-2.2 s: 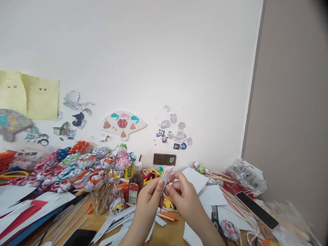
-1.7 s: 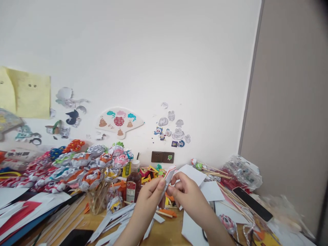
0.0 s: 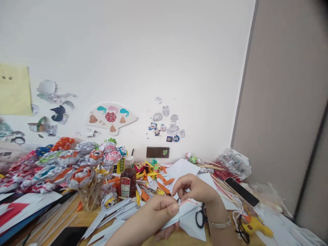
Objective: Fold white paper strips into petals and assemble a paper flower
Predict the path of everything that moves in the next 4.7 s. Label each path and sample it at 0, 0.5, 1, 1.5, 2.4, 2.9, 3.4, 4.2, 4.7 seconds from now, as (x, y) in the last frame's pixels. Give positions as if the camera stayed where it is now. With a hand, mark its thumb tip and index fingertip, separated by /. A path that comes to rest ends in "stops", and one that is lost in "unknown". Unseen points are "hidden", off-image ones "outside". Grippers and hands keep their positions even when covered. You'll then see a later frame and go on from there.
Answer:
white and red folded paper flower: (179, 212) (167, 189) (158, 175) (158, 184) (167, 176) (163, 174) (165, 175) (169, 194) (164, 176)
left hand: (183, 204)/(175, 230) (174, 193)/(171, 204) (158, 173)/(156, 188) (157, 176)/(153, 196) (167, 182)/(167, 191) (161, 178)/(159, 194) (163, 179)/(162, 195) (171, 200)/(163, 219) (166, 179)/(164, 195)
right hand: (178, 204)/(171, 196) (169, 179)/(165, 182) (163, 177)/(162, 181) (159, 190)/(166, 199) (164, 179)/(166, 180) (159, 177)/(162, 183) (161, 182)/(167, 186) (169, 199)/(165, 196) (163, 177)/(170, 184)

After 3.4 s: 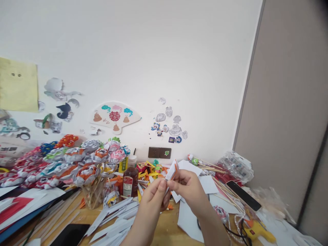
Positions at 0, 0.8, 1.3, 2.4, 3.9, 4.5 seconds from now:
white and red folded paper flower: (170, 176) (174, 194) (169, 176) (169, 175) (155, 172) (150, 171)
black-handled scissors: (200, 223) (200, 223) (200, 223) hidden (206, 213) (212, 207)
left hand: (168, 179)/(166, 195) (177, 200)/(168, 219) (171, 179)/(168, 196) (175, 183)/(171, 197) (162, 178)/(159, 181) (158, 174)/(155, 177)
right hand: (167, 182)/(171, 186) (175, 199)/(170, 196) (168, 177)/(174, 184) (166, 176)/(172, 181) (206, 212)/(204, 205) (218, 217)/(215, 205)

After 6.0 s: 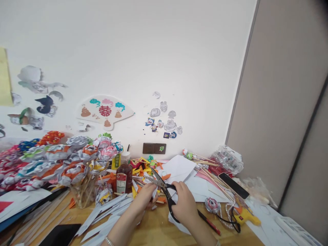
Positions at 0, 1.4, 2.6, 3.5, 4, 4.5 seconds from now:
white and red folded paper flower: (154, 191) (170, 180) (170, 178) stops
black-handled scissors: (165, 191) (195, 194) stops
left hand: (161, 182)/(160, 190) (170, 181)/(166, 190) (166, 185)/(170, 184) (164, 186)/(168, 192) (165, 188)/(169, 187) (166, 182)/(165, 194)
right hand: (175, 200)/(171, 186) (168, 183)/(164, 181) (171, 183)/(164, 175) (168, 183)/(162, 179) (171, 183)/(162, 179) (168, 182)/(162, 182)

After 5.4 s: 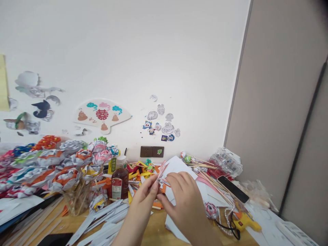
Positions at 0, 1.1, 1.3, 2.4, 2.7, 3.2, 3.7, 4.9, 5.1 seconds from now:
white and red folded paper flower: (161, 178) (167, 195) (167, 194) (163, 191) (163, 189) (165, 188) (168, 194) (154, 245) outside
left hand: (159, 181)/(159, 175) (154, 197)/(165, 171) (157, 192)/(163, 177) (157, 189)/(163, 190) (157, 187)/(162, 190) (159, 192)/(163, 193) (161, 196)/(155, 205) (164, 232)/(161, 241) (165, 237)/(162, 239)
right hand: (162, 190)/(164, 182) (177, 197)/(170, 196) (177, 198)/(169, 196) (168, 191)/(165, 192) (168, 186)/(166, 191) (169, 186)/(167, 189) (171, 193)/(174, 198) (162, 230)/(157, 220) (164, 237)/(156, 225)

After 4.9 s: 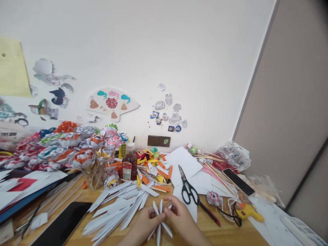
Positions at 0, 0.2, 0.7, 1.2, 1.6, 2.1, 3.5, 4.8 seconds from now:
white and red folded paper flower: (159, 219) (160, 223) (158, 220) (164, 220) (166, 220) (163, 217) (165, 214) (163, 224)
left hand: (169, 211)/(166, 217) (170, 214)/(167, 216) (165, 207)/(159, 213) (161, 214)/(161, 195) (161, 226)/(166, 207) (162, 217)/(162, 220) (163, 213)/(161, 218) (157, 220)/(159, 217)
right hand: (167, 209)/(162, 200) (169, 215)/(162, 204) (163, 225)/(161, 224) (171, 223)/(164, 220) (173, 221)/(166, 216) (162, 228)/(166, 218) unknown

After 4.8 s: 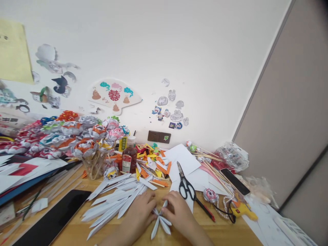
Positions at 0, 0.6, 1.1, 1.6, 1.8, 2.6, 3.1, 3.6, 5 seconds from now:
white and red folded paper flower: (159, 217) (160, 205) (164, 202) (158, 218) (157, 217) (154, 205) (157, 202) (160, 203) (159, 206)
left hand: (154, 213)/(156, 210) (155, 203)/(159, 205) (166, 211)/(172, 203) (155, 201)/(155, 192) (156, 199)/(154, 192) (159, 196)/(154, 202) (157, 196)/(151, 200) (159, 205)/(163, 197) (159, 208)/(158, 204)
right hand: (164, 209)/(162, 203) (166, 204)/(166, 210) (167, 199)/(165, 208) (162, 204)/(160, 210) (158, 207)/(155, 206) (162, 203)/(164, 204) (163, 198)/(165, 197) (164, 205)/(159, 194) (162, 206)/(162, 206)

